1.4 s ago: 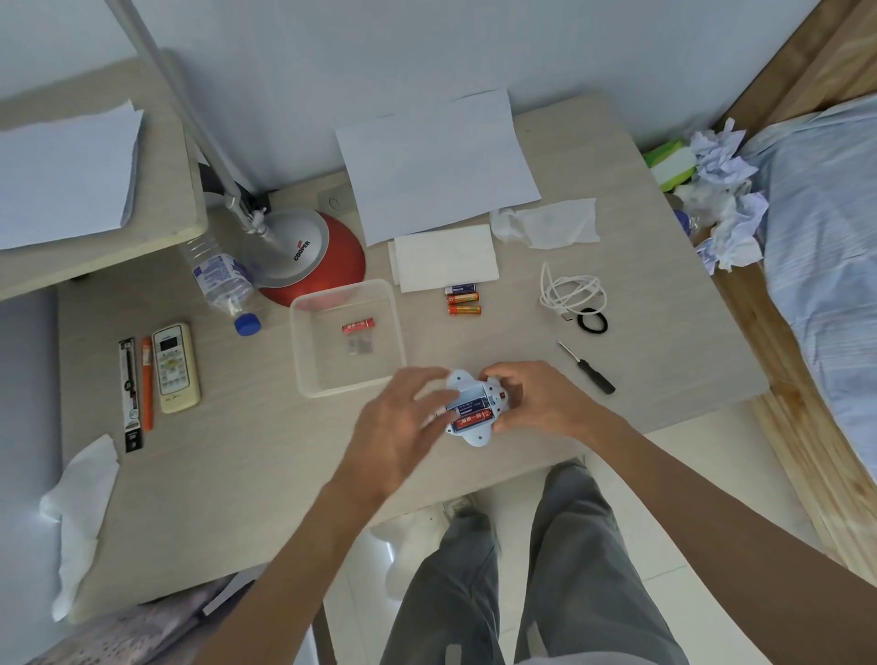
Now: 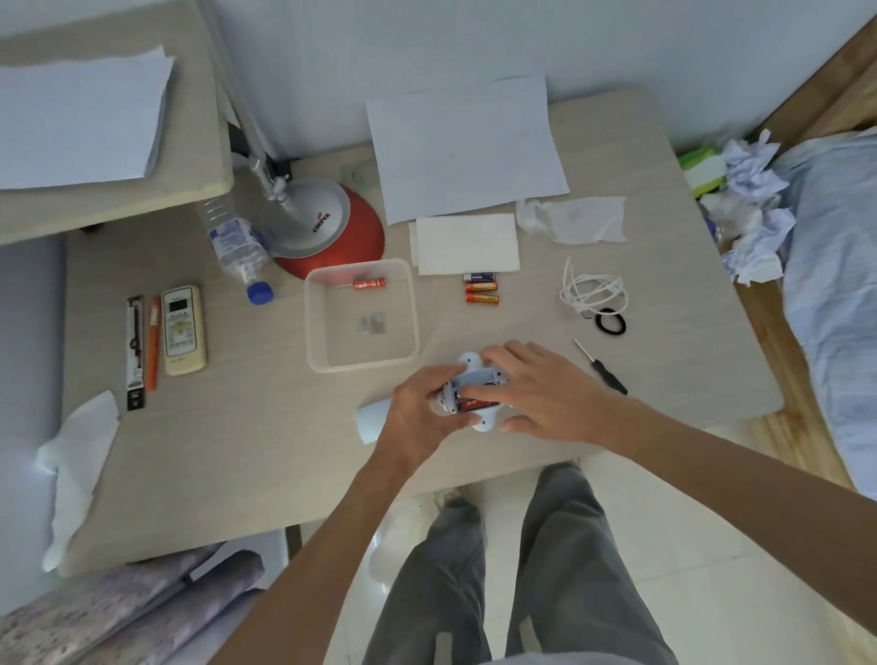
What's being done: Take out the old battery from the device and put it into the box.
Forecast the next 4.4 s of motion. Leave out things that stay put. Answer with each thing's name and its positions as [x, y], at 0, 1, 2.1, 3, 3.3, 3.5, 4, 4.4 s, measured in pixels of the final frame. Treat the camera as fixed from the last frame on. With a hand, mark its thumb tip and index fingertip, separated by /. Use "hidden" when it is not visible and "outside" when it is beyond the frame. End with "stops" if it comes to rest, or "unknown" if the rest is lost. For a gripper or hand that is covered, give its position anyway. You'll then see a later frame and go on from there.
dark blue battery: hidden [487, 397] [482, 392] [388, 328] stops
left hand: [480, 419]/[460, 370] [484, 420]/[476, 367] [475, 397]/[475, 378] [379, 335]/[380, 319] [370, 332]/[373, 319] [369, 336]/[376, 320] [473, 433]/[498, 394] [476, 417]/[500, 390]
right hand: [505, 422]/[468, 380] [512, 401]/[467, 381] [506, 414]/[495, 375] stops

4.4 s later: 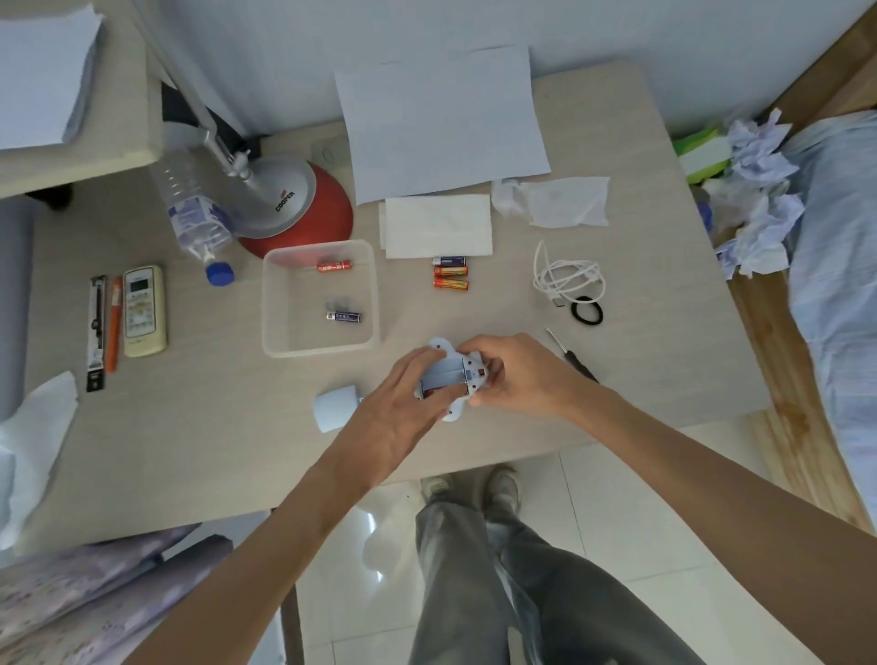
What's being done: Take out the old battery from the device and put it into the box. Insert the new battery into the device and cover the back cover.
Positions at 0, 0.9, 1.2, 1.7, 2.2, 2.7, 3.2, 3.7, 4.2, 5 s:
pale blue animal-shaped device: [449, 377] [452, 375] [450, 375] [451, 373] [457, 380] [449, 380] [449, 381] [456, 384] [491, 395] [492, 396]
red battery: hidden hidden [450, 385] [451, 391] [443, 392] [327, 299] [348, 300] [340, 274] stops
orange and gold battery: [451, 284] [451, 284] [451, 284] [451, 284] [451, 284] [451, 284] [451, 284] [451, 284] [449, 283] [449, 321]
left hand: [438, 408]/[463, 380] [446, 402]/[468, 381] [451, 399]/[454, 371] [463, 394]/[454, 380] [453, 398]/[445, 390] [344, 305]/[335, 299] [363, 306]/[361, 292] [401, 379]/[390, 333] [452, 316]/[460, 278] [451, 325]/[452, 323]
right hand: [471, 398]/[461, 362] [476, 401]/[472, 381] [473, 402]/[462, 377] [473, 402]/[464, 378] [480, 412]/[493, 395] [473, 411]/[483, 397] [472, 412]/[479, 398] [478, 418]/[478, 394] [518, 425]/[522, 407] [516, 428]/[517, 405]

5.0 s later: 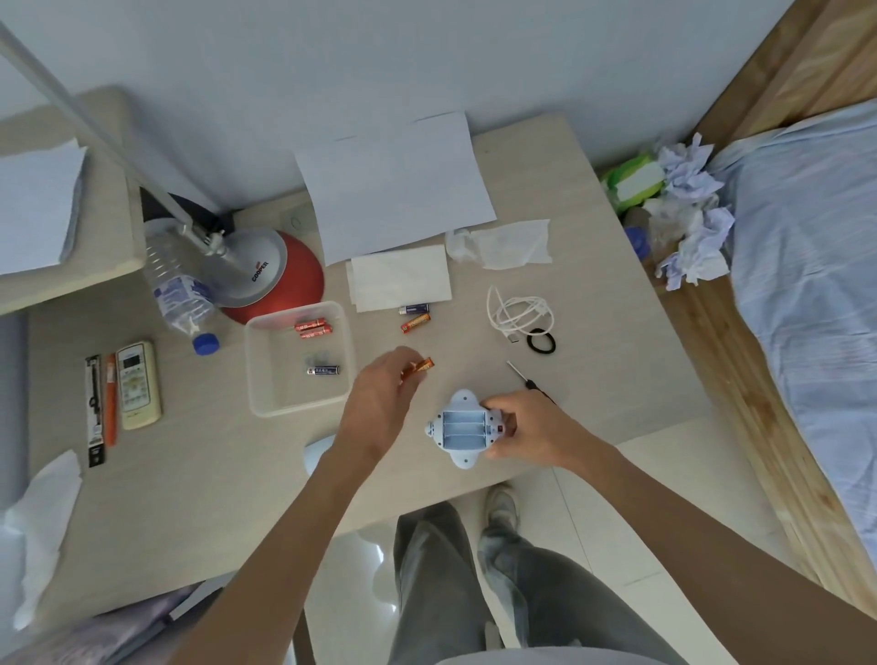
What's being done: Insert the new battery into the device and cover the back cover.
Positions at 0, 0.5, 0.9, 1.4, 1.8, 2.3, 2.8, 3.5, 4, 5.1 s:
orange and gold battery: [418, 366] [445, 424] [462, 416] [456, 416] [469, 416] stops
orange and gold battery: [415, 322] [415, 322] [415, 322] [415, 322] [415, 322] [415, 322] [415, 322] [417, 322] [424, 352] [461, 426]
left hand: [420, 369]/[420, 367] [451, 425]/[457, 413] [474, 422]/[467, 411] [464, 423]/[462, 408] [484, 422]/[478, 408] [467, 422]/[456, 399] [474, 417]/[460, 399] [420, 342]/[414, 321] [418, 359]/[423, 353] [452, 434]/[454, 405]

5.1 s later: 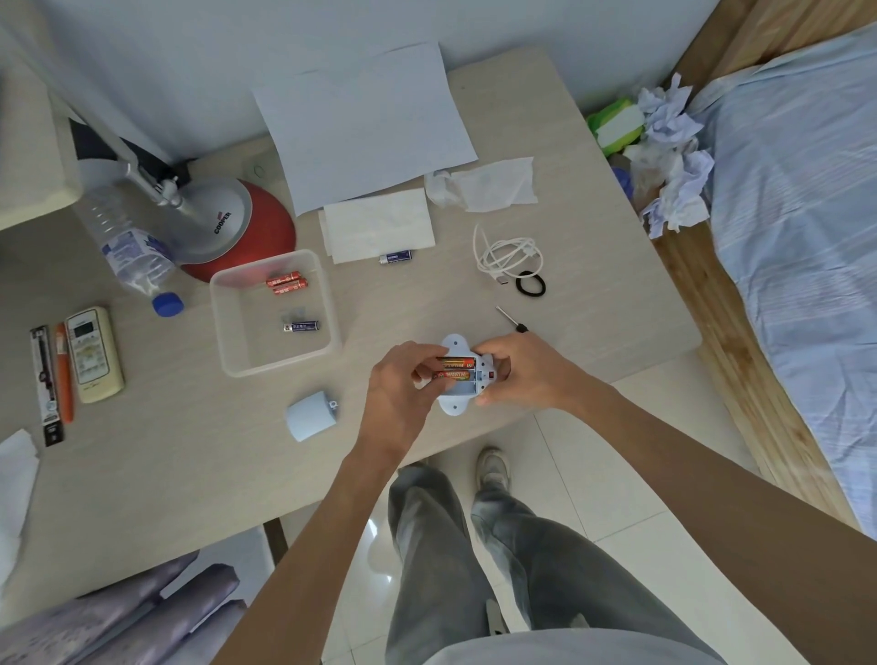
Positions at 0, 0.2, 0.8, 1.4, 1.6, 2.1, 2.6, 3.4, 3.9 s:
dark blue battery: [397, 256] [397, 256] [397, 256] [397, 256] [402, 255] [412, 282] [437, 379] [440, 387] [448, 387]
left hand: [443, 384]/[444, 354] [450, 379]/[441, 342] [450, 370]/[434, 351] [406, 287]/[397, 262] [395, 275]/[392, 251] [402, 291]/[406, 282] [437, 389]/[432, 363] [443, 394]/[435, 378] [451, 393]/[438, 377]

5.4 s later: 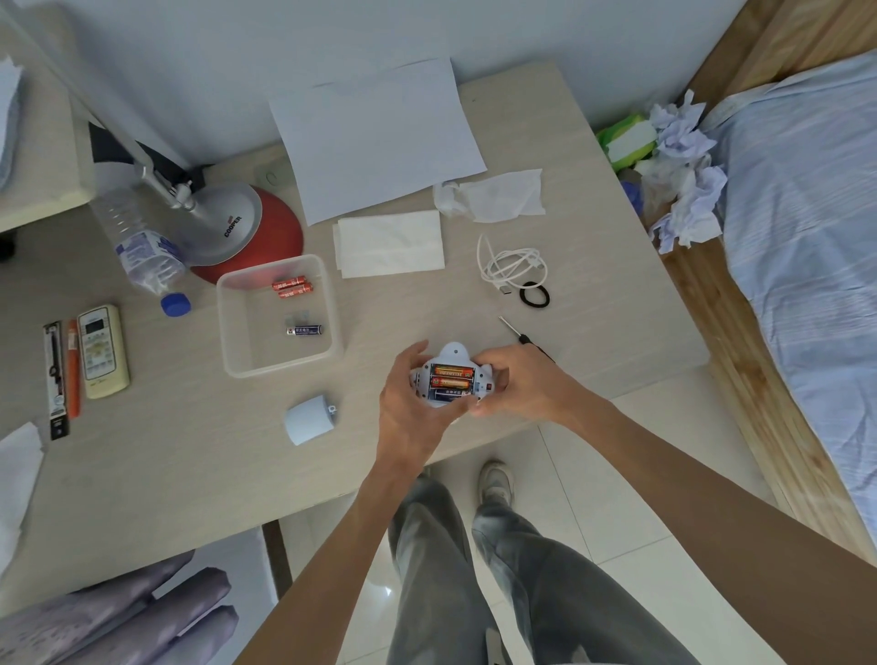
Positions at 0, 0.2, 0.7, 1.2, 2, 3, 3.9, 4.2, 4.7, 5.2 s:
pale blue battery cover: [310, 420] [310, 420] [310, 420] [310, 420] [310, 420] [449, 368] [441, 369] stops
left hand: [476, 398]/[430, 345] [474, 396]/[440, 350] [466, 392]/[438, 358] [450, 392]/[431, 360] [326, 445]/[313, 397] [444, 395]/[446, 350] [441, 396]/[434, 351] [438, 397]/[424, 355] stops
right hand: [472, 410]/[472, 388] [472, 407]/[475, 389] [475, 413]/[468, 383] [472, 411]/[464, 384] [477, 401]/[461, 368] [477, 400]/[460, 367] [474, 398]/[459, 364] [469, 398]/[455, 361] [452, 380]/[450, 359] [455, 371]/[450, 357]

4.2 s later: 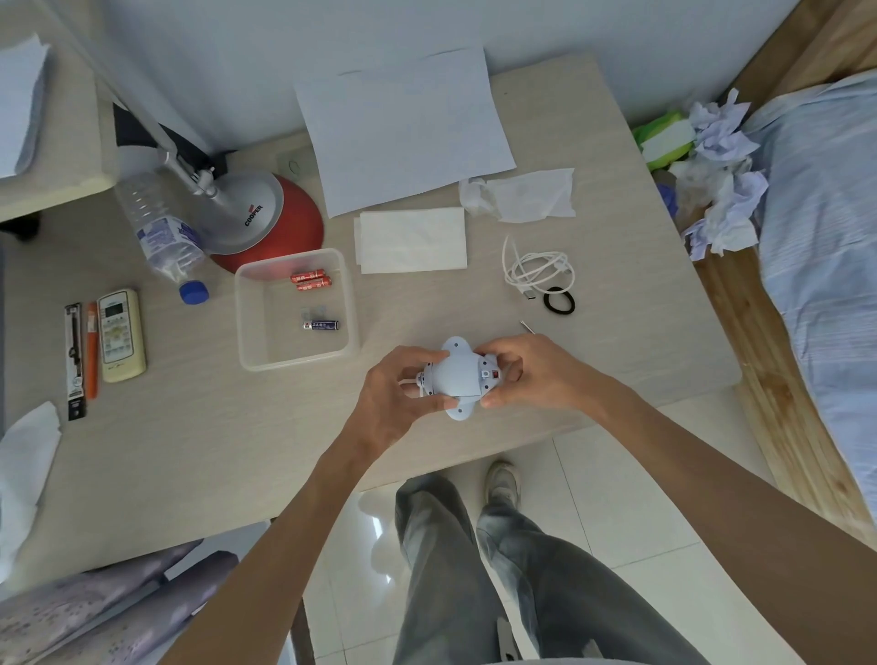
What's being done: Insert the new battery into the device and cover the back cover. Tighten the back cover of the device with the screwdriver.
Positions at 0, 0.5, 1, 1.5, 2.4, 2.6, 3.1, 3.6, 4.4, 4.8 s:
small black screwdriver: [529, 329] [529, 329] [529, 329] [529, 329] [529, 329] [537, 379] [488, 447] [489, 454] [514, 442] [489, 397]
left hand: [453, 401]/[442, 357] [453, 404]/[433, 360] [454, 402]/[435, 357] [457, 403]/[435, 361] [460, 396]/[437, 358] [460, 398]/[437, 359] [465, 400]/[436, 362] [469, 397]/[441, 360] stops
right hand: [486, 404]/[473, 365] [469, 386]/[468, 363] [473, 376]/[468, 360] [474, 379]/[476, 373] [540, 359]/[560, 339] [552, 357]/[567, 360] [528, 369]/[526, 368] [528, 366]/[530, 368] [536, 363]/[532, 358] [514, 363]/[517, 355]

